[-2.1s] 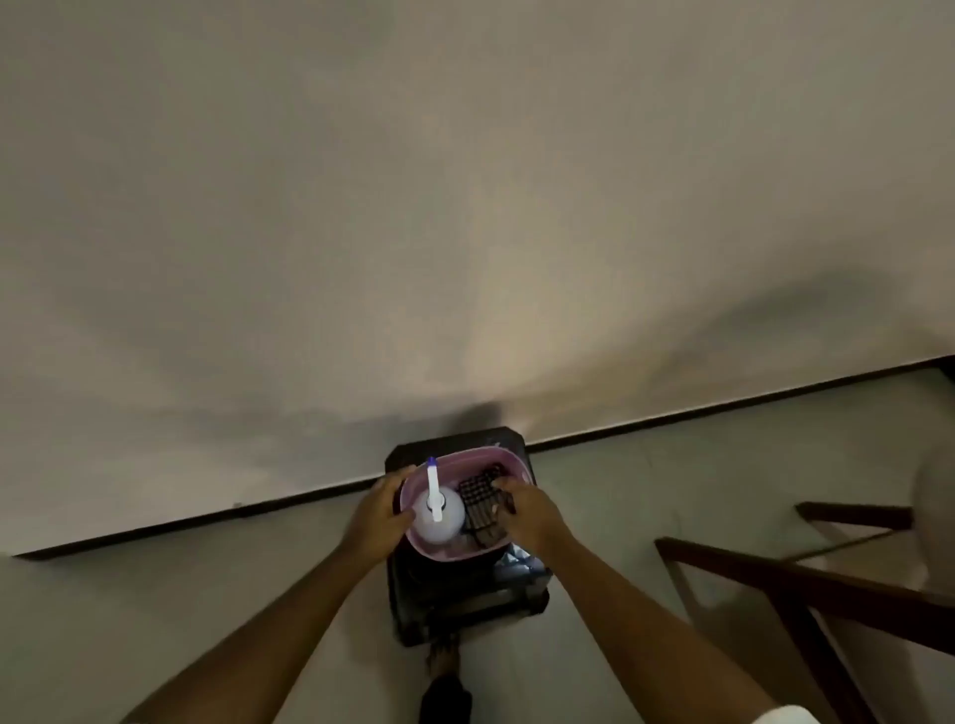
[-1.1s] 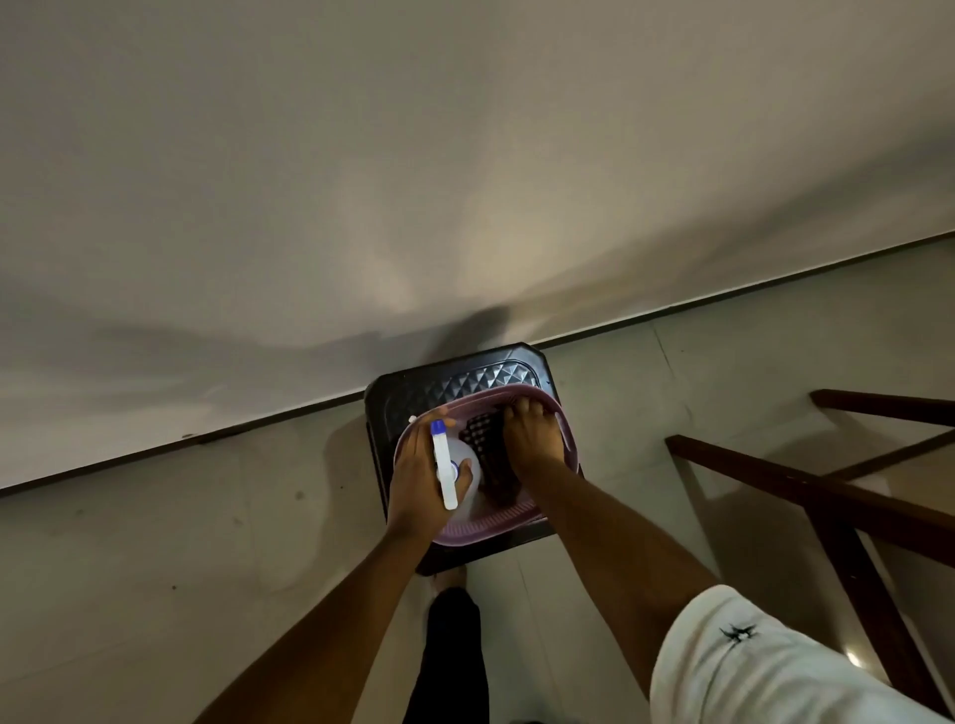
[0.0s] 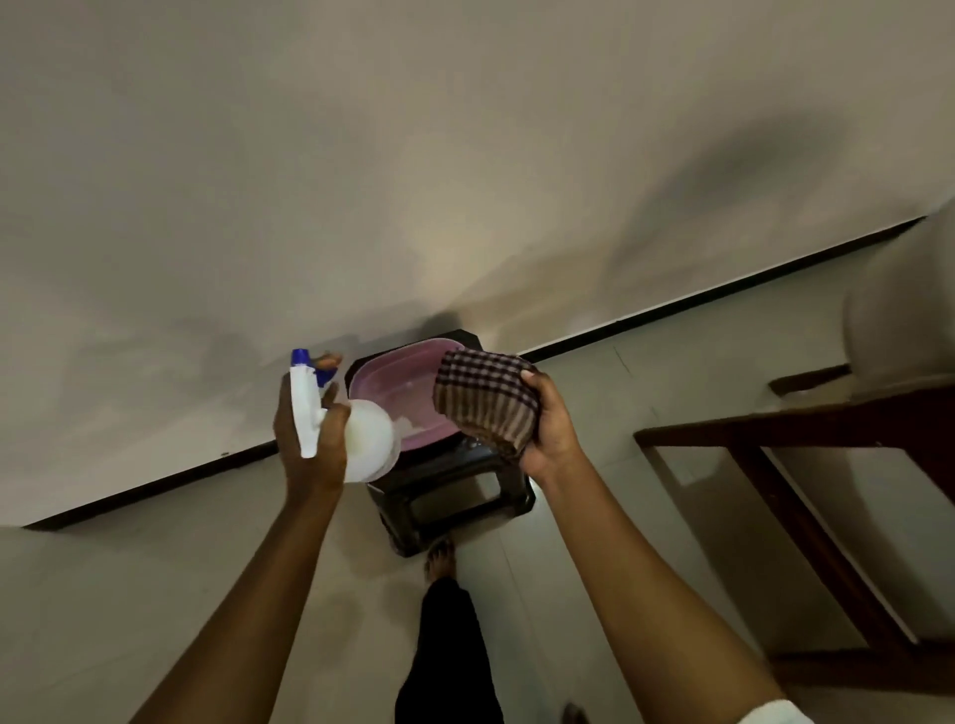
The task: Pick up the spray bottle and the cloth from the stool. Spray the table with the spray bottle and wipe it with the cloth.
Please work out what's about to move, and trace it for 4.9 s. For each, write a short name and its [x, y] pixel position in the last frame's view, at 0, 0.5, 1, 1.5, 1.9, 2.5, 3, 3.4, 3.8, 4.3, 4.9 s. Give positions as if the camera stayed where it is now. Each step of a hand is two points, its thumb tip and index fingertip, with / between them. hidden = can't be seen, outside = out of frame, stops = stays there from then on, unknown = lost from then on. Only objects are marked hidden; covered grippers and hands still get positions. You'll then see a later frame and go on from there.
white spray bottle with blue nozzle: [346, 428] outside outside outside outside outside outside outside outside outside outside
checkered cloth: [486, 399] outside outside hidden hidden outside outside outside outside outside outside
left hand: [344, 401]/[322, 366] outside outside outside outside outside outside outside outside outside outside
right hand: [511, 373]/[488, 372] outside/[719, 714] outside unknown

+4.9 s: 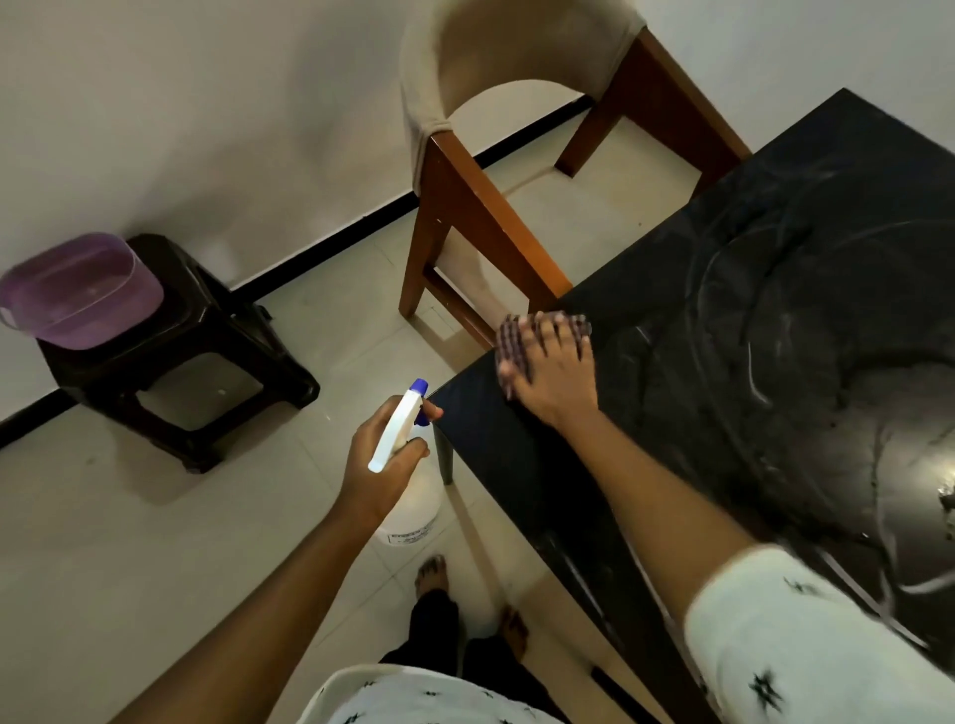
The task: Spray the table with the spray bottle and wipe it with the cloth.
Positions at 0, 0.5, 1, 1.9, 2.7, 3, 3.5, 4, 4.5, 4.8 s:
white spray bottle with blue nozzle: [404, 482] [406, 489] [387, 488] [439, 525] [496, 585] [509, 590] [519, 593] [556, 622] [587, 652] [612, 694]
checkered cloth: [540, 349] [542, 366] [468, 395] [581, 442] [584, 557] [615, 391] [618, 517] [652, 600] [671, 483] [664, 604]
left hand: [429, 436]/[420, 406] [430, 445]/[423, 415] [399, 445]/[405, 414] [455, 476]/[444, 445] [503, 526]/[506, 499] [511, 526]/[523, 504] [531, 538]/[530, 501] [552, 561]/[573, 532] [589, 591]/[598, 558] [620, 632]/[629, 595]
right hand: [506, 360]/[529, 321] [505, 374]/[528, 331] [436, 418]/[443, 367] [541, 468]/[562, 410] [558, 601]/[559, 527] [586, 402]/[601, 359] [594, 548]/[593, 482] [622, 652]/[623, 566] [640, 510]/[640, 451] [658, 648]/[633, 592]

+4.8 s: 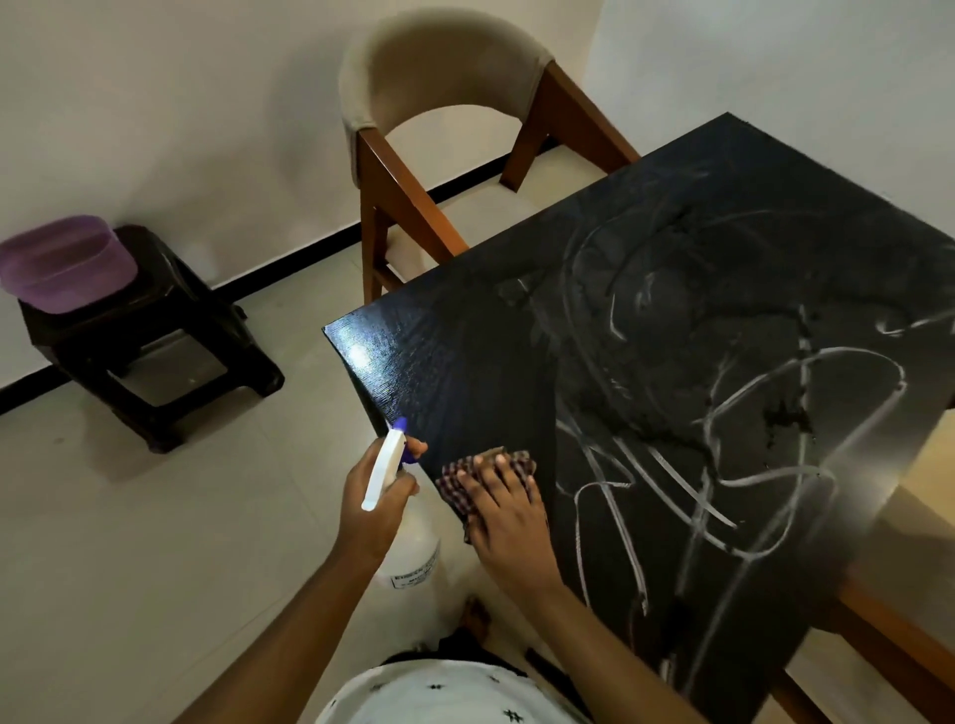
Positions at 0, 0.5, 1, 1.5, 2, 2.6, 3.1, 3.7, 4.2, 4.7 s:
white spray bottle with blue nozzle: [400, 524] [405, 610] outside outside outside outside outside outside outside outside
checkered cloth: [485, 487] [508, 568] [737, 476] [562, 614] [560, 619] [586, 610] [598, 668] [642, 621] [692, 662] [713, 679]
left hand: [417, 480]/[423, 447] [428, 561]/[436, 525] [533, 627]/[539, 608] [507, 691]/[521, 651] [485, 680]/[497, 642] [505, 676]/[508, 635] [528, 700]/[511, 645] outside/[526, 676] outside outside
right hand: [472, 519]/[463, 481] [537, 546]/[516, 531] [764, 468]/[747, 437] [565, 684]/[523, 641] [563, 690]/[520, 637] [588, 667]/[552, 606] outside/[564, 664] [636, 667]/[612, 597] [681, 708]/[658, 631] [700, 721]/[681, 645]

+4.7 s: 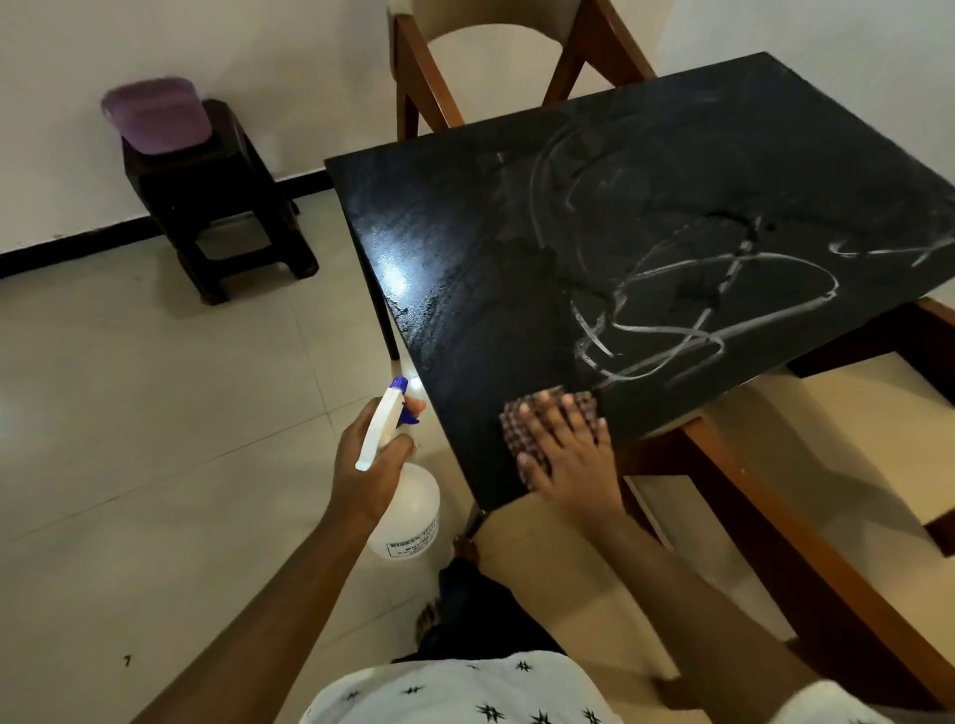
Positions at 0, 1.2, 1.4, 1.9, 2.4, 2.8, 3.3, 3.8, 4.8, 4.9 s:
white spray bottle with blue nozzle: [397, 488] [458, 339] [460, 336] [453, 329] [419, 242] [421, 205] [435, 150] [416, 131] stops
checkered cloth: [548, 430] [574, 394] [569, 366] [583, 407] [600, 183] [585, 150] [473, 181] [452, 147] [473, 168] [482, 162]
left hand: [408, 440]/[412, 406] [459, 302]/[473, 270] [460, 298]/[473, 268] [460, 282]/[473, 259] [441, 190]/[458, 174] [451, 153]/[456, 150] [434, 121]/[446, 103] [416, 110]/[411, 84] [408, 116]/[407, 74] [407, 117]/[404, 81]
right hand: [527, 453]/[531, 404] [573, 421]/[553, 392] [565, 392]/[548, 363] [595, 381]/[569, 382] [629, 137]/[595, 162] [599, 128]/[590, 127] [471, 196]/[455, 181] [442, 159]/[427, 143] [468, 190]/[451, 169] [480, 181]/[463, 163]

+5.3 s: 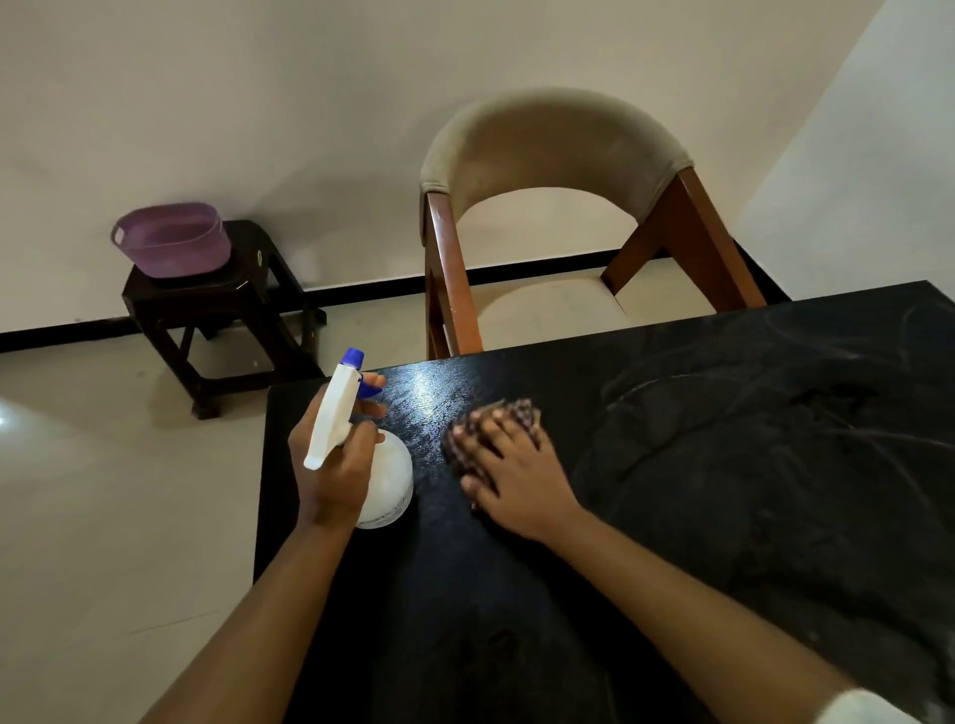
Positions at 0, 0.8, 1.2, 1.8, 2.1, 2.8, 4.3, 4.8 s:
white spray bottle with blue nozzle: [364, 457] [365, 457] [363, 459] [367, 458] [369, 463] [379, 661] outside outside
checkered cloth: [491, 443] [502, 476] [500, 499] [511, 540] [594, 465] [597, 533] outside outside
left hand: [361, 421]/[367, 361] [365, 424]/[375, 391] [364, 423]/[372, 386] [367, 424]/[377, 386] [370, 421]/[380, 377] [389, 560]/[407, 529] outside outside
right hand: [466, 474]/[463, 430] [487, 509]/[476, 455] [460, 532]/[468, 470] [476, 574]/[484, 506] [559, 481]/[570, 432] [555, 552]/[565, 495] outside outside

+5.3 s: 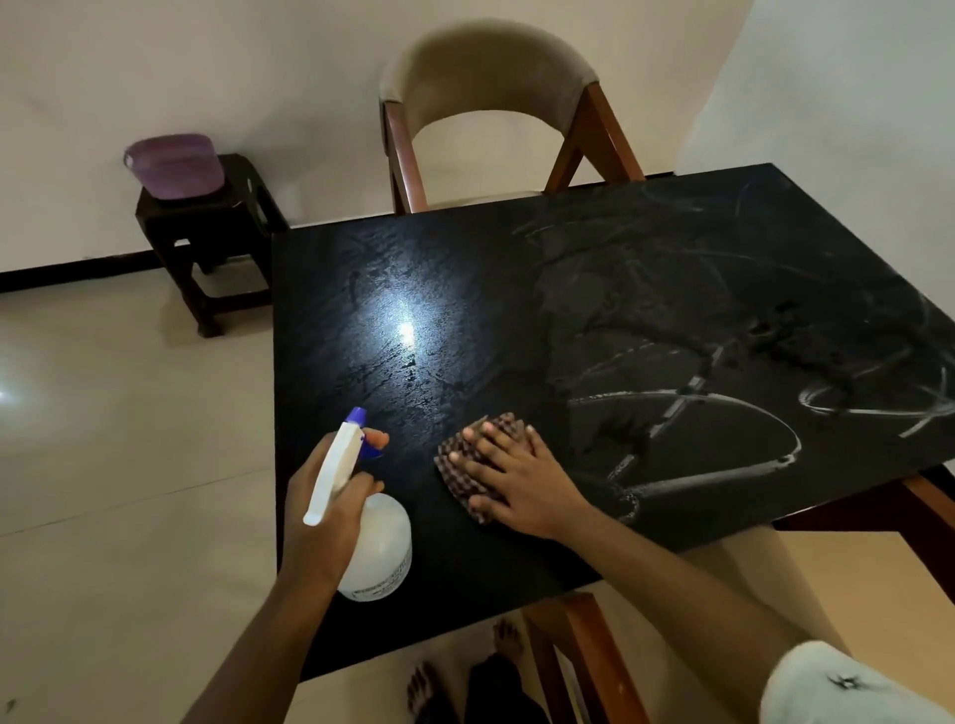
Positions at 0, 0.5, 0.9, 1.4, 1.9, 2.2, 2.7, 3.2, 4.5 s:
white spray bottle with blue nozzle: [363, 524] [376, 509] [373, 515] [371, 519] [373, 519] [378, 518] [382, 522] [363, 518] [393, 367]
checkered cloth: [482, 461] [502, 501] [525, 471] [546, 502] [559, 513] [602, 505] [594, 523] [518, 437] [550, 346]
left hand: [365, 481]/[385, 439] [393, 473]/[404, 437] [387, 481]/[396, 445] [384, 482]/[394, 448] [385, 481]/[391, 446] [391, 478]/[391, 441] [386, 480]/[391, 442] [351, 469]/[366, 426] [426, 319]/[439, 300]
right hand: [473, 494]/[460, 452] [500, 546]/[479, 497] [494, 500]/[503, 450] [520, 526]/[525, 474] [538, 541]/[540, 490] [586, 525]/[587, 477] [572, 547]/[568, 499] [484, 459]/[488, 418] [563, 336]/[556, 319]

